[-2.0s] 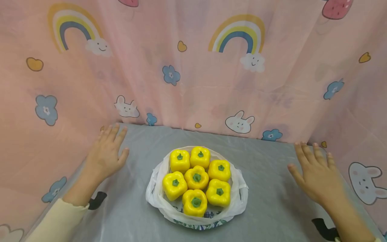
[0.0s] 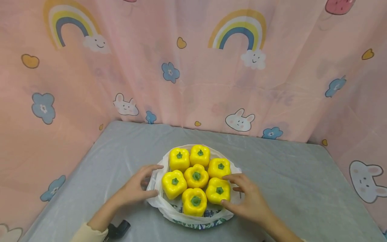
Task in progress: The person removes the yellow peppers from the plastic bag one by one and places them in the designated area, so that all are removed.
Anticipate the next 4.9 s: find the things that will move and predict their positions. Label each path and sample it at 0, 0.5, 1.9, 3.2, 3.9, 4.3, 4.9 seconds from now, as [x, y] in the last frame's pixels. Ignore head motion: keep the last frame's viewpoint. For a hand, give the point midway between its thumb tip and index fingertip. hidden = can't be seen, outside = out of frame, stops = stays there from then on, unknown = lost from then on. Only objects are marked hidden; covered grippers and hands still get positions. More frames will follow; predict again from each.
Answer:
yellow bell pepper: [218, 192] [218, 192] [228, 184] [251, 157] stops
right hand: [226, 189] [223, 191] [232, 181] [257, 153] stops

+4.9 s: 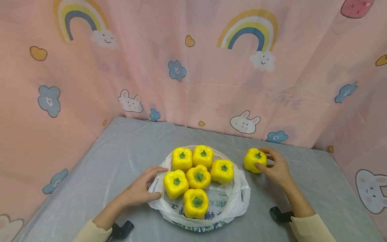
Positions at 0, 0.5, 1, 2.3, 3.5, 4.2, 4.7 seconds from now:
yellow bell pepper: [223, 171] [223, 171] [223, 171] [222, 171] [224, 168] [247, 157] [271, 159]
right hand: [262, 155] [264, 154] [249, 159] [222, 168] [225, 165] [249, 153] [272, 152]

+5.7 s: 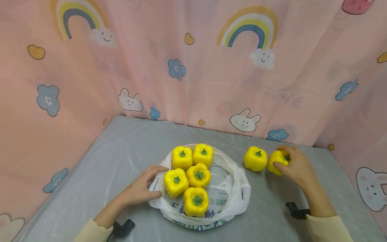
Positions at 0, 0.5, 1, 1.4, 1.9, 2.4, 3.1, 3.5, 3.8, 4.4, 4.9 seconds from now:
right hand: [280, 155] [276, 157] [274, 157] [276, 156] [269, 156] [247, 163] [221, 182] [208, 194] [203, 197] [201, 199] [201, 200]

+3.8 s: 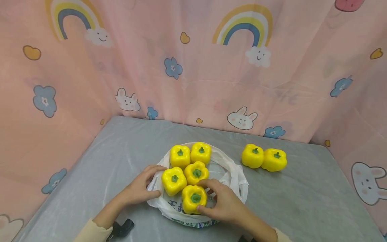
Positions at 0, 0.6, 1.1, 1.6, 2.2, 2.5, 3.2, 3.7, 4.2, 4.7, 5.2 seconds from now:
yellow bell pepper: [194, 200] [194, 199] [195, 200] [198, 198] [207, 188] [215, 178] [240, 156] [266, 149] [291, 146] [305, 153] [302, 159]
right hand: [201, 195] [199, 197] [199, 197] [202, 195] [211, 185] [219, 175] [245, 154] [271, 145] [297, 143] [309, 149] [306, 154]

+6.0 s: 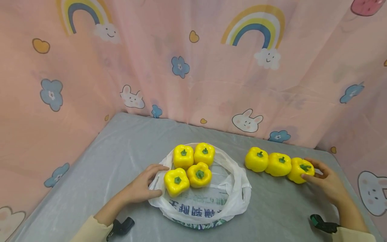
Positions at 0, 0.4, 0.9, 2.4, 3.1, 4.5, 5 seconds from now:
right hand: [306, 165] [305, 166] [306, 167] [294, 160] [259, 163] [210, 174] [205, 173]

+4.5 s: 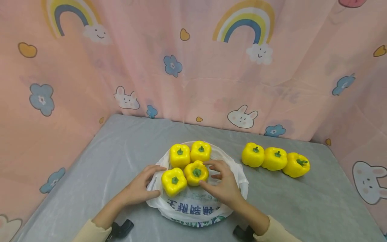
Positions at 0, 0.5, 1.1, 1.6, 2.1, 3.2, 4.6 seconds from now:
yellow bell pepper: [197, 173] [196, 173] [196, 173] [197, 173] [201, 173] [239, 161] [257, 172]
right hand: [207, 172] [202, 171] [199, 172] [200, 171] [206, 170] [245, 161] [262, 170]

